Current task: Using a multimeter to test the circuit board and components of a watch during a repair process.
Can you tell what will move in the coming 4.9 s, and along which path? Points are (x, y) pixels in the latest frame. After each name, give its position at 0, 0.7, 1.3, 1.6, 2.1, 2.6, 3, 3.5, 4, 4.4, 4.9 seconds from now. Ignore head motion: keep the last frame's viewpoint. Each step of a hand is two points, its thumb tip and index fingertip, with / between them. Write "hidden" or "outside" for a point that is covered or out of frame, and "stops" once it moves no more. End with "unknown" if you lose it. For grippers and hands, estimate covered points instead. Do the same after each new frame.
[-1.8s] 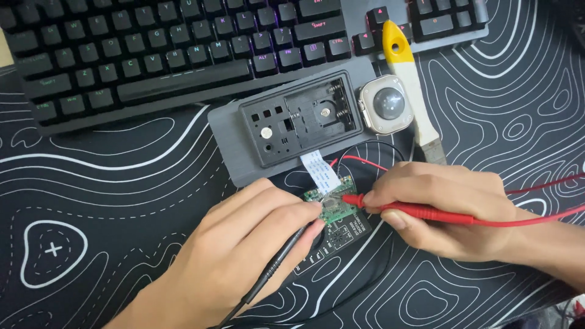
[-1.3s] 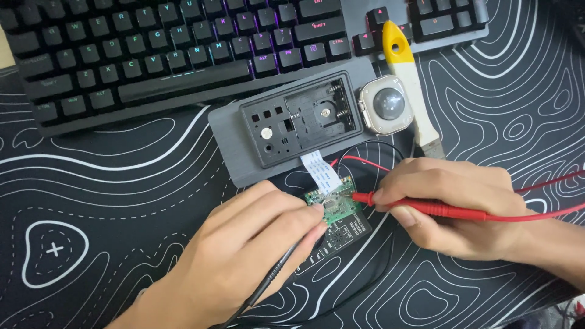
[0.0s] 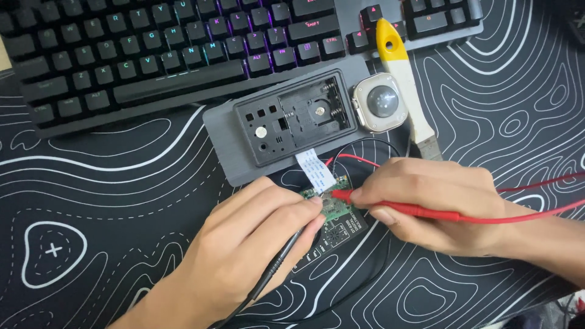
red multimeter probe: (395, 206) (412, 191) (403, 207) (401, 207) (407, 205) (402, 209) (399, 211) (399, 209) (398, 208) (397, 206) (397, 204)
left hand: (321, 215)/(317, 208) (323, 220)/(319, 210) (320, 223)/(312, 219) (319, 216)/(310, 211) (316, 214)/(305, 212) (329, 222)/(316, 210) (330, 231)/(314, 211) (318, 221)/(311, 204) (315, 218)/(308, 210) (316, 222)/(308, 216) (313, 231)/(308, 219)
right hand: (376, 212)/(358, 196) (392, 195)/(375, 184) (384, 212)/(366, 198) (385, 214)/(366, 201) (392, 208)/(372, 199) (385, 213)/(365, 200) (381, 217)/(364, 201) (382, 214)/(362, 200) (383, 213)/(364, 199) (384, 212)/(364, 197) (382, 211)/(362, 193)

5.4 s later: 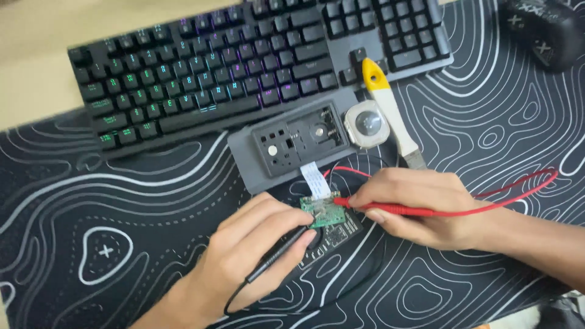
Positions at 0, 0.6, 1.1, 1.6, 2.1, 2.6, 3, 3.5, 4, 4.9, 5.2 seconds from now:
red multimeter probe: (382, 207) (382, 208) (380, 206) (388, 205) (388, 211) (389, 212) (388, 212) (388, 213) (387, 213) (394, 209) (401, 228)
small green circuit board: (323, 210) (328, 210) (327, 207) (325, 207) (324, 208) (322, 207) (322, 208) (321, 207) (319, 206) (327, 219) (330, 221)
left hand: (312, 236)/(309, 221) (311, 232)/(309, 224) (314, 233)/(311, 221) (314, 235)/(311, 222) (315, 235)/(313, 225) (309, 231)/(306, 221) (313, 234)/(311, 224) (309, 228)/(304, 218) (307, 225)/(303, 217) (310, 226)/(306, 216) (317, 228)/(309, 222)
right hand: (372, 215)/(353, 203) (371, 216)/(350, 203) (369, 215)/(353, 201) (378, 214)/(360, 202) (375, 221)/(357, 206) (376, 221)/(359, 206) (375, 218)/(358, 206) (375, 220)/(358, 207) (373, 220)/(358, 207) (378, 213)/(365, 204) (386, 229)/(369, 220)

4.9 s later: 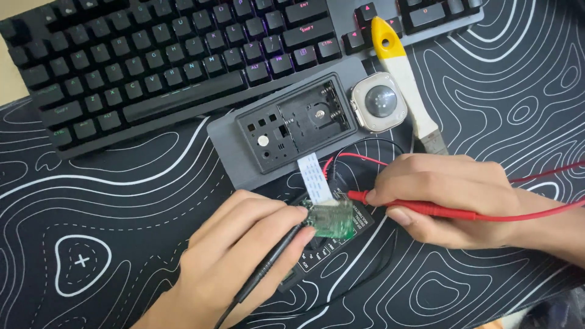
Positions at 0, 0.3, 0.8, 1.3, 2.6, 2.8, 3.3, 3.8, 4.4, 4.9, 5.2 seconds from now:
red multimeter probe: (410, 206) (418, 228) (400, 233) (397, 229) (389, 228) (390, 227) (401, 223) (417, 221) (391, 190) (382, 182) (415, 217)
black multimeter probe: (271, 259) (276, 265) (280, 286) (281, 275) (285, 284) (289, 282) (288, 285) (289, 285) (292, 288) (293, 278) (290, 278)
small green circuit board: (329, 219) (333, 222) (330, 224) (330, 222) (332, 217) (333, 217) (333, 217) (333, 216) (335, 222) (327, 206) (327, 202)
left hand: (308, 229)/(303, 218) (316, 231)/(307, 224) (325, 243)/(316, 240) (319, 239)/(315, 233) (319, 248)/(312, 249) (321, 248)/(314, 248) (319, 246)/(316, 237) (321, 245)/(318, 236) (319, 248)/(319, 245) (319, 246)/(322, 236) (320, 242)/(321, 232)
right hand: (390, 210)/(374, 199) (400, 229)/(379, 219) (379, 237)/(360, 223) (376, 230)/(359, 219) (378, 233)/(354, 216) (378, 232)/(355, 216) (382, 222)/(361, 214) (409, 251)/(376, 209) (365, 241)/(360, 212) (360, 215)/(347, 195) (402, 233)/(375, 221)

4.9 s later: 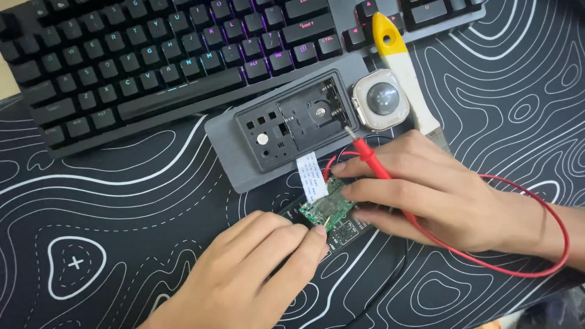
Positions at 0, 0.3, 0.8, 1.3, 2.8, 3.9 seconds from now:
red multimeter probe: (384, 180) (417, 216) (397, 216) (397, 208) (408, 206) (409, 207)
black multimeter probe: (294, 279) (291, 279) (293, 276) (290, 276) (288, 274) (282, 265)
left hand: (320, 246)/(324, 236) (321, 242)/(323, 232) (318, 239)/(322, 231) (322, 238)/(316, 229) (323, 229)/(315, 223) (315, 221)/(307, 218)
right hand: (362, 214)/(348, 193) (405, 232)/(377, 220) (377, 220)/(355, 205) (374, 209)/(357, 198) (382, 206)/(364, 197) (383, 207)/(366, 194)

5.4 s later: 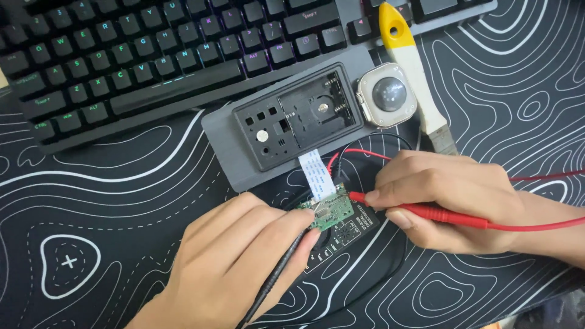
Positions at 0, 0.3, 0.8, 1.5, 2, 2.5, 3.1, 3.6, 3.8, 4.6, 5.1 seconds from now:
red multimeter probe: (417, 210) (417, 210) (417, 209) (418, 209) (419, 208) (413, 211) (401, 217) (395, 216) (394, 215) (405, 203) (405, 202)
black multimeter probe: (279, 268) (285, 264) (282, 266) (276, 271) (281, 265) (280, 269) (284, 265) (288, 266) (288, 266) (267, 262) (267, 266)
left hand: (316, 227)/(308, 224) (324, 221)/(316, 219) (321, 223)/(314, 221) (314, 222)/(307, 225) (319, 215)/(312, 217) (318, 216)/(311, 214) (319, 214)/(311, 211) (321, 216)/(315, 209) (320, 214)/(317, 209) (312, 225)/(311, 210) (314, 226)/(313, 218)
right hand: (389, 213)/(373, 200) (391, 211)/(372, 200) (388, 211)/(372, 201) (388, 209)/(371, 200) (389, 206)/(373, 196) (388, 208)/(369, 199) (379, 218)/(356, 199) (371, 221)/(351, 200) (373, 215)/(352, 198) (385, 208)/(363, 193) (383, 206)/(364, 193)

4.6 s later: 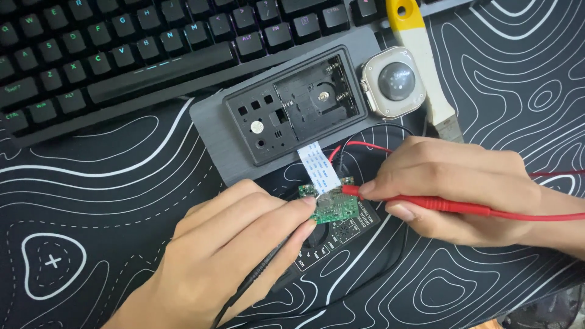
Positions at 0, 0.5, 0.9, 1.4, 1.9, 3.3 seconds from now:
red multimeter probe: (413, 200) (413, 199) (409, 200) (409, 198) (413, 198) outside
black multimeter probe: (263, 265) (264, 270) (266, 266) (266, 267) (265, 267) (270, 284)
small green circuit board: (329, 201) (330, 201) (329, 201) (329, 200) (329, 201) (335, 217)
left hand: (312, 224)/(312, 209) (314, 225)/(314, 217) (317, 225)/(314, 213) (317, 224)/(314, 213) (317, 225)/(314, 214) (315, 242)/(315, 228)
right hand: (391, 206)/(367, 190) (389, 203)/(368, 189) (385, 208)/(362, 189) (384, 206)/(362, 186) (387, 203)/(365, 184) outside

